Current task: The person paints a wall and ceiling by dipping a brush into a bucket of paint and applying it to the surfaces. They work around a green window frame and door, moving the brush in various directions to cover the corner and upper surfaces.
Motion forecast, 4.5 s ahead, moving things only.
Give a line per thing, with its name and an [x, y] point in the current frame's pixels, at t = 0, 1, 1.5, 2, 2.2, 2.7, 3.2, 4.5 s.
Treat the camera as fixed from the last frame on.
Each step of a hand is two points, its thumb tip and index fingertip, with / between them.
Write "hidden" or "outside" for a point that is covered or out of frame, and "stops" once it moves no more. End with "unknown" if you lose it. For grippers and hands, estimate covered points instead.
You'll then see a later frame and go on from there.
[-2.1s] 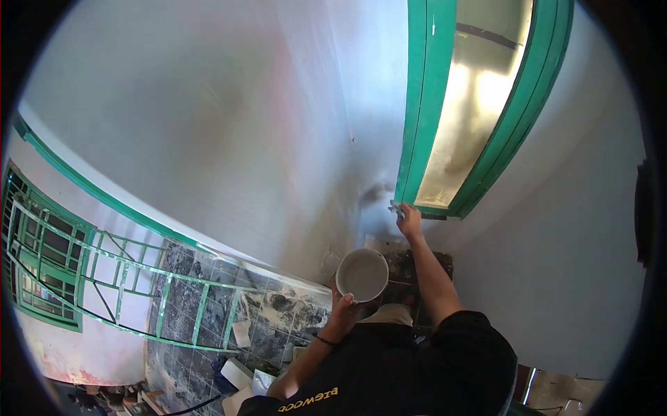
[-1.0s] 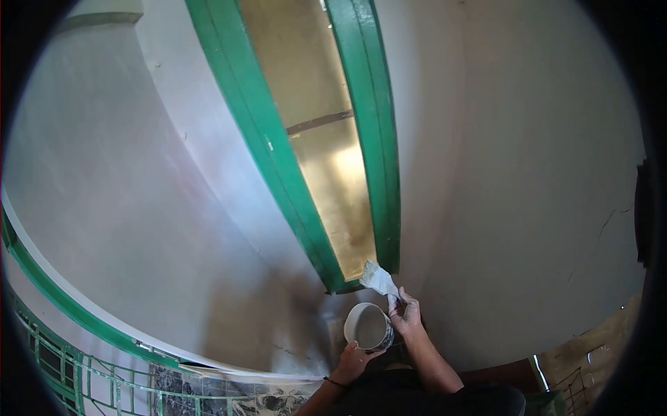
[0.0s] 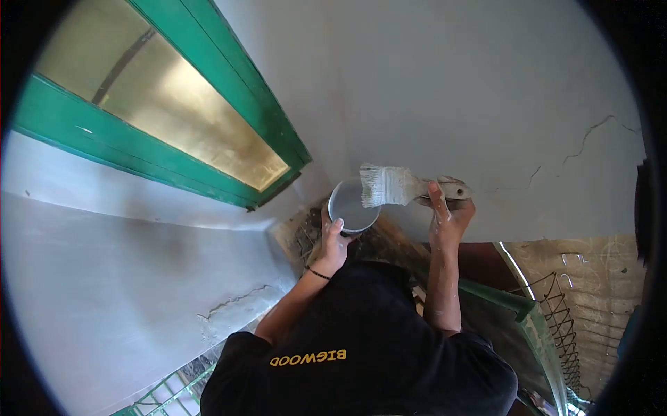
small paint bucket: [353, 207] [327, 146] [353, 154] [374, 162] [372, 146] [338, 128] [327, 125] [324, 120]
paintbrush: [412, 187] [341, 135] [376, 148] [414, 167] [419, 141] hidden [333, 7] hidden
left hand: [337, 218]/[340, 204] [322, 155]/[314, 136] [352, 163]/[330, 144] [367, 164]/[351, 151] [359, 144]/[350, 137] [322, 129]/[320, 122] [312, 127]/[313, 122] [309, 124]/[309, 118]
right hand: [430, 183]/[438, 178] [340, 133]/[353, 131] [375, 141]/[382, 136] [430, 168]/[427, 168] [439, 149]/[436, 147] unknown

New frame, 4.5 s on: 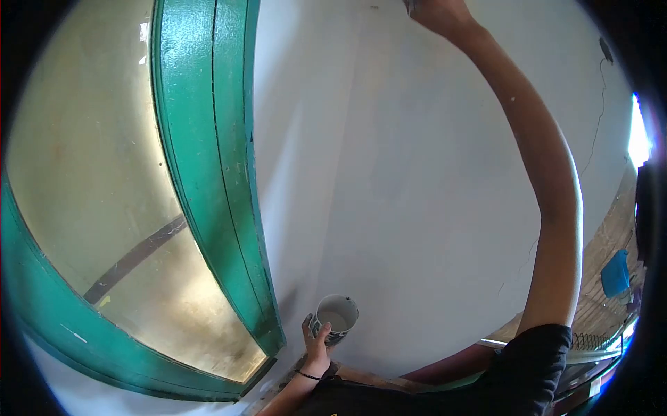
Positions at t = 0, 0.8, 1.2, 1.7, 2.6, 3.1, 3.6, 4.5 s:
small paint bucket: [335, 317] [337, 321] [332, 321] [340, 323] [340, 322] [342, 320] [346, 322] [353, 325]
paintbrush: [409, 4] [381, 10] [359, 114] hidden hidden [395, 211] hidden hidden
left hand: [329, 325]/[313, 316] [330, 328]/[316, 319] [325, 327]/[311, 319] [331, 328]/[323, 320] [325, 328]/[326, 320] [327, 325]/[330, 317] unknown
right hand: outside outside [365, 133]/[343, 132] outside outside [398, 215]/[393, 208] unknown

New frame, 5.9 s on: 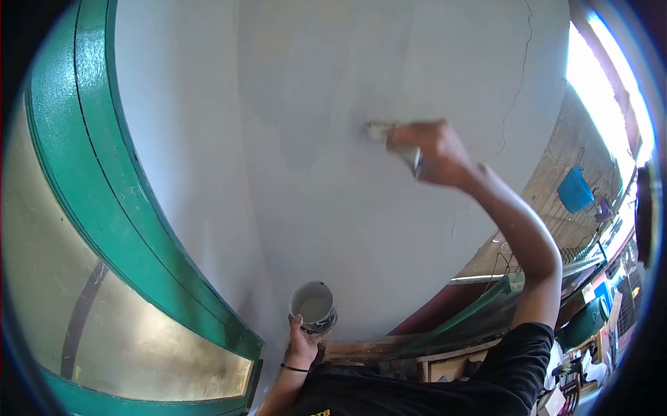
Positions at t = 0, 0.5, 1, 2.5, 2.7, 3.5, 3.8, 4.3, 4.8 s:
small paint bucket: [313, 307] [316, 307] [316, 306] [359, 315] [363, 317] [370, 321] [361, 318] [338, 311] [339, 307]
paintbrush: [396, 141] outside [364, 221] [372, 275] [384, 272] [437, 295] [395, 294] [364, 289] [373, 291]
left hand: [298, 317]/[301, 308] [300, 315]/[310, 307] [299, 313]/[312, 304] [343, 322]/[337, 309] [350, 325]/[354, 316] [346, 325]/[354, 313] [345, 319]/[339, 301] [322, 317]/[320, 294] [325, 312]/[321, 295]
right hand: [405, 151]/[395, 144] outside [373, 231]/[363, 227] [390, 278]/[386, 277] [401, 276]/[398, 276] [436, 296]/[446, 285] [393, 295]/[400, 286] [358, 294]/[365, 282] [368, 289]/[374, 281]

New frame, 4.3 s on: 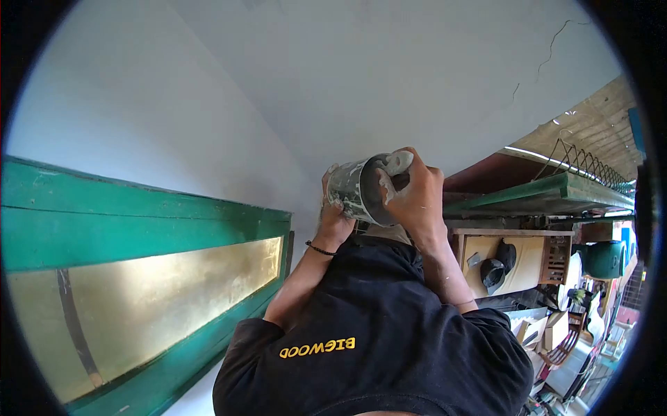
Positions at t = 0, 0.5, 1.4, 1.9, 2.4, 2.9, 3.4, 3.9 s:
small paint bucket: [361, 190] [363, 182] [358, 151] [348, 156] [348, 157] [348, 157] [343, 159] [345, 161]
paintbrush: [392, 166] [406, 171] [441, 55] hidden hidden hidden hidden hidden
left hand: [338, 203]/[336, 166] [343, 192]/[339, 166] [311, 165]/[342, 145] [305, 172]/[337, 152] unknown
right hand: [384, 172]/[394, 155] [399, 166]/[406, 156] [467, 52]/[470, 45] unknown

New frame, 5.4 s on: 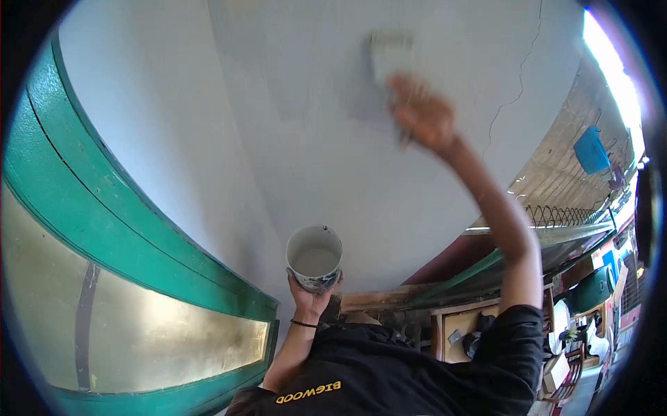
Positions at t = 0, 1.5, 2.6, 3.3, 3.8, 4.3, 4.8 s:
small paint bucket: [314, 258] [309, 271] [346, 271] [350, 293] [355, 290] [357, 285] [346, 269]
paintbrush: [396, 79] [369, 245] [400, 172] [403, 179] [405, 184] hidden [426, 107]
left hand: [288, 267]/[314, 252] [283, 281]/[310, 264] [324, 288]/[347, 262] [330, 313]/[351, 284] [335, 309]/[357, 284] [332, 303]/[356, 278] [323, 283]/[348, 261]
right hand: [394, 108]/[390, 97] [374, 258]/[369, 253] [398, 199]/[400, 197] unknown

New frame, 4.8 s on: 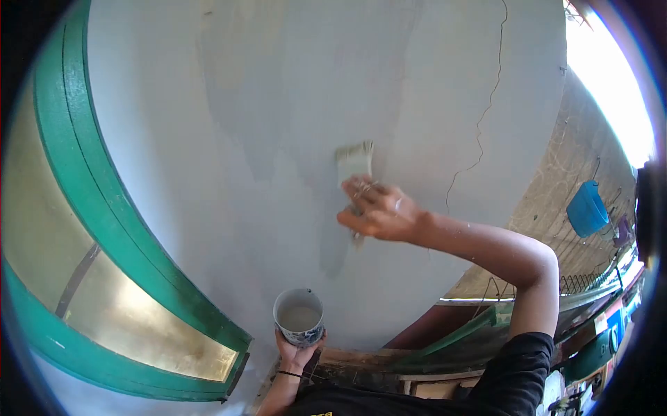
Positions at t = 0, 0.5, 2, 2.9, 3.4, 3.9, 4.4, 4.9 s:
small paint bucket: [299, 317] [287, 312] [237, 324] [255, 341] [294, 364] [324, 349] [354, 340] [357, 349]
paintbrush: [356, 182] hidden [301, 297] [321, 263] [329, 312] [398, 299] [391, 323] [389, 331]
left hand: [275, 324]/[303, 311] [261, 315]/[287, 304] [219, 332]/[240, 315] [240, 350]/[260, 330] [277, 374]/[294, 353] [306, 347]/[318, 335] [325, 343]/[342, 329] [329, 354]/[345, 341]
right hand: [357, 209]/[348, 209] outside [306, 301]/[300, 292] [320, 278]/[318, 281] [330, 315]/[332, 310] [400, 297]/[414, 287] [382, 327]/[392, 315] [381, 336]/[391, 322]

